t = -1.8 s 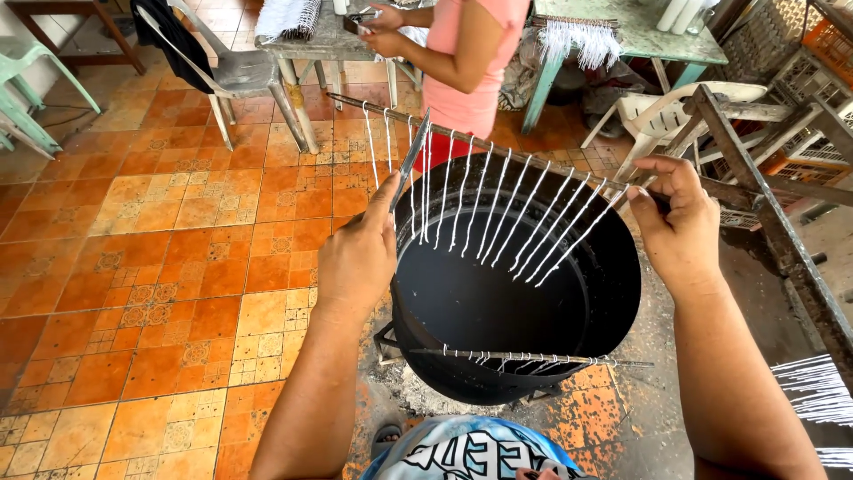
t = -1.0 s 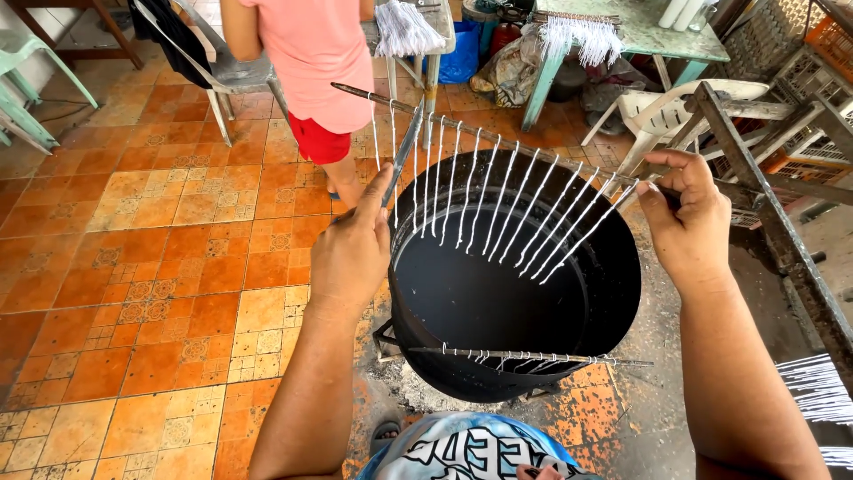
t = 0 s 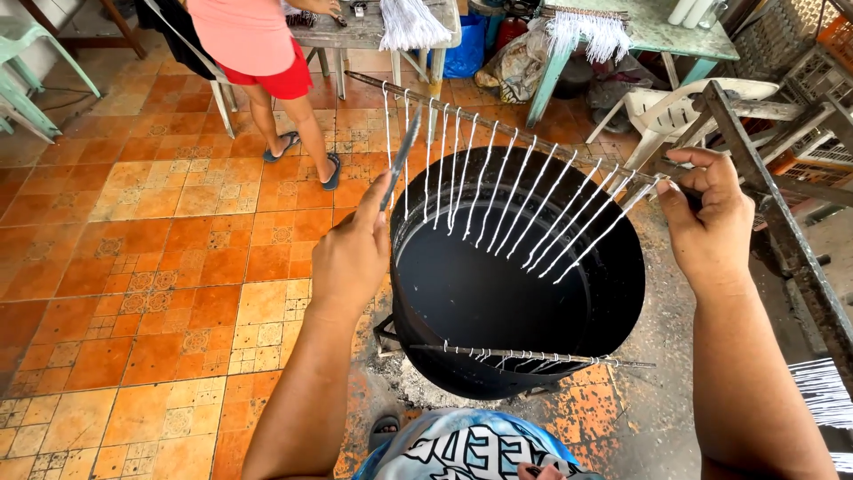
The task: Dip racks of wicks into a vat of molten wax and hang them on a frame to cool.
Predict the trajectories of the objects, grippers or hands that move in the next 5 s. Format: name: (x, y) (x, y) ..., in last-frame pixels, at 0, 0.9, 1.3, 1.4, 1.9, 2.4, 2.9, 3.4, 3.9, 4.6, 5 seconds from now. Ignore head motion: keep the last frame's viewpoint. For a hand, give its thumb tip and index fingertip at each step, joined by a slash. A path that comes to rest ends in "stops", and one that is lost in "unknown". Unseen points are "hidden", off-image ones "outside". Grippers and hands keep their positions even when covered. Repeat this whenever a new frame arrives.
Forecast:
knife with dark handle: (403, 155) (379, 132) (415, 143) (428, 144) (444, 147) (444, 142) (404, 106) (835, 371) outside outside outside
rod with hanging white wicks: (513, 133) (519, 140) (521, 139) (522, 140) (520, 139) (521, 138) (579, 181) outside outside outside outside
left hand: (382, 221)/(385, 173) (360, 192)/(362, 143) (387, 209)/(390, 156) (395, 214)/(405, 161) (407, 214)/(419, 162) (398, 204)/(418, 156) (393, 189)/(370, 118) (703, 413)/(762, 392) outside outside outside
right hand: (666, 185)/(674, 158) (671, 191)/(681, 163) (674, 191)/(681, 165) (673, 192)/(682, 165) (673, 193)/(683, 167) (669, 201)/(681, 174) (733, 323)/(757, 303) outside unknown

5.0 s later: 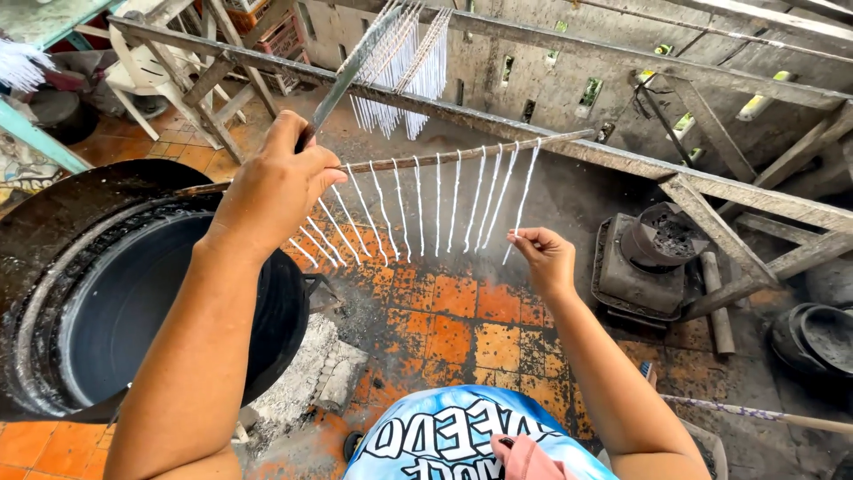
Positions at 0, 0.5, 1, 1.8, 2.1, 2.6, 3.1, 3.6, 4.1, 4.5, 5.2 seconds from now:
knife with dark handle: (341, 85) (361, 65) (373, 38) outside outside outside outside outside (398, 63) (395, 68) (393, 70)
rod with hanging white wicks: (397, 164) (405, 134) (373, 84) outside outside outside outside (475, 7) (452, 48) (439, 47) (436, 47)
left hand: (336, 172)/(330, 168) (354, 143)/(349, 137) (357, 95)/(353, 86) outside outside outside outside (418, 20)/(415, 17) (418, 80)/(414, 80) (414, 82)/(412, 81) (412, 84)/(408, 84)
right hand: (506, 235)/(511, 233) (547, 227)/(540, 230) (466, 77)/(458, 66) outside outside outside outside outside (483, 20)/(487, 18) (457, 21)/(455, 23) (460, 27)/(457, 16)

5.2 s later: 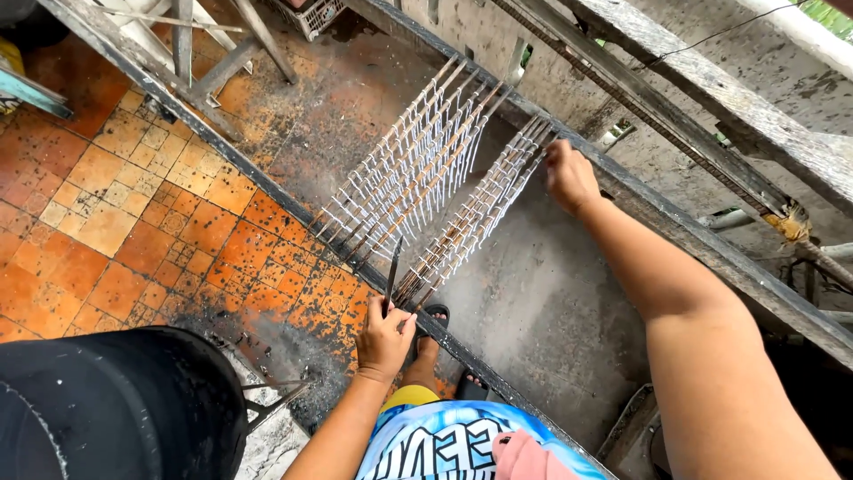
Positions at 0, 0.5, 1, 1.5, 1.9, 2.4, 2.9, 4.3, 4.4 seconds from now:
knife with dark handle: (392, 275) (392, 272) (387, 270) (343, 376) outside outside outside outside outside
left hand: (414, 318)/(406, 321) (412, 317)/(404, 320) (415, 317)/(404, 318) (340, 415)/(326, 381) outside outside outside outside outside
right hand: (547, 172)/(550, 152) (520, 190)/(527, 177) (518, 193)/(524, 176) (483, 309)/(505, 266) (381, 474)/(358, 456) outside outside outside outside

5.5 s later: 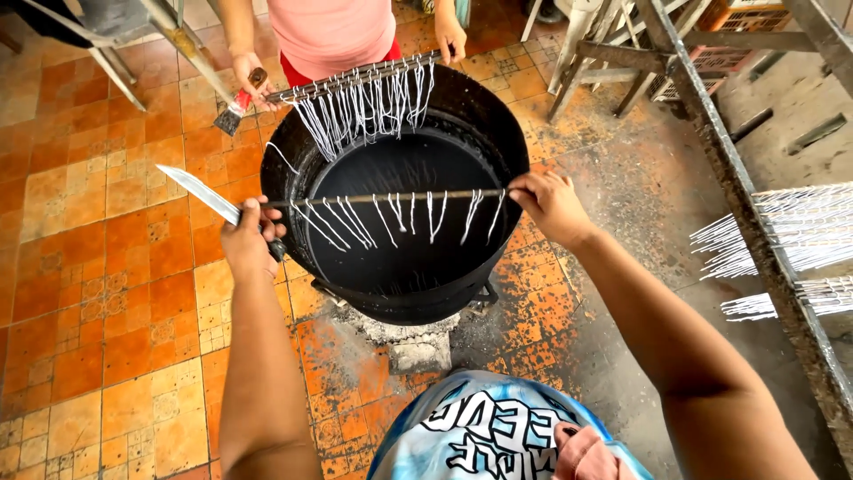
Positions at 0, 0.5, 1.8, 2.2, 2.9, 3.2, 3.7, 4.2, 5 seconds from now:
knife with dark handle: (216, 204) (252, 142) outside outside outside outside outside (760, 381) (774, 360)
rod with hanging white wicks: (389, 197) (398, 97) (734, 144) (800, 165) (825, 181) (840, 173) outside outside outside
left hand: (250, 201)/(263, 200) (296, 186)/(297, 160) outside outside outside outside (814, 339)/(813, 327) (731, 386)/(730, 394) (730, 378)/(742, 345)
right hand: (511, 194)/(511, 189) (562, 122)/(561, 108) outside outside outside outside outside outside outside

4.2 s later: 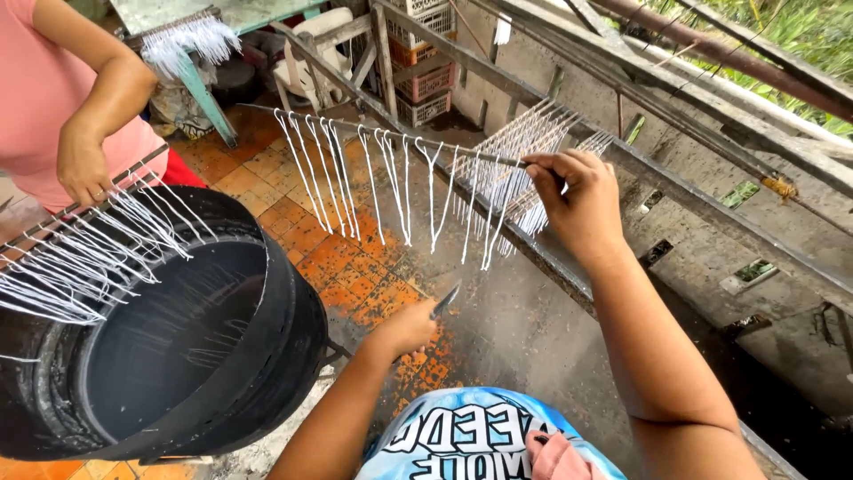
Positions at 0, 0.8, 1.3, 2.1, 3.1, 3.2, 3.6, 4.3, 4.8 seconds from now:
knife with dark handle: (445, 301) (427, 283) (443, 186) (443, 247) (402, 183) (393, 182) (396, 183) (418, 195) (426, 280)
rod with hanging white wicks: (397, 135) (411, 137) (412, 148) (408, 143) (419, 168) (420, 169) (418, 168) (424, 159) (425, 152)
left hand: (426, 317)/(437, 323) (401, 314)/(410, 285) (398, 241)/(421, 191) (421, 279)/(436, 250) (374, 243)/(380, 186) (369, 242)/(374, 183) (375, 240)/(378, 181) (387, 249)/(403, 203) (404, 312)/(417, 284)
right hand: (529, 164)/(526, 163) (545, 178)/(543, 173) (541, 185)/(540, 179) (541, 181)/(544, 179) (547, 198)/(552, 197) (547, 199)/(551, 196) (545, 197)/(548, 194) (557, 195)/(560, 192) (572, 191)/(573, 188)

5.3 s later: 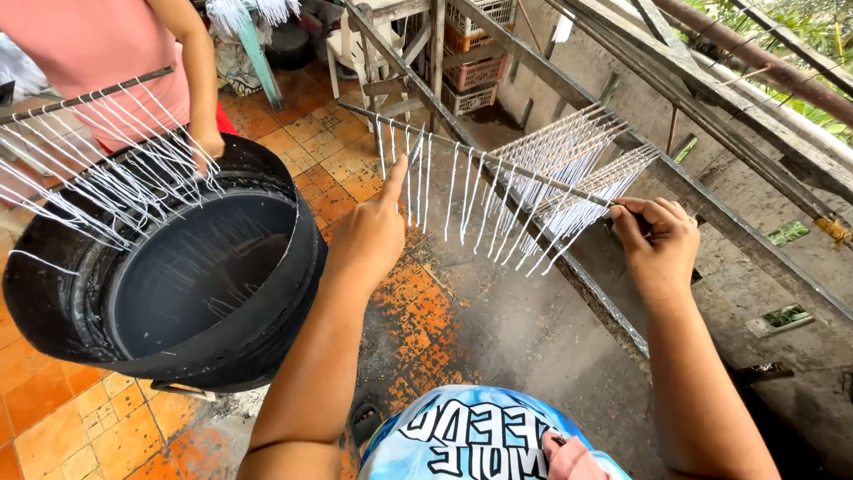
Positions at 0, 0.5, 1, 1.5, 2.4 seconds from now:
knife with dark handle: (414, 149) (423, 151) (474, 169) (535, 167) (528, 99)
rod with hanging white wicks: (473, 152) (487, 157) (514, 154) (547, 156) (545, 112)
left hand: (385, 216)/(397, 160) (396, 214)/(409, 158) (442, 226)/(459, 172) (497, 224)/(521, 170) (482, 150)/(508, 101)
right hand: (612, 207)/(617, 204) (623, 213)/(626, 209) (658, 211)/(656, 213) (688, 213)/(684, 215) (669, 182)/(673, 179)

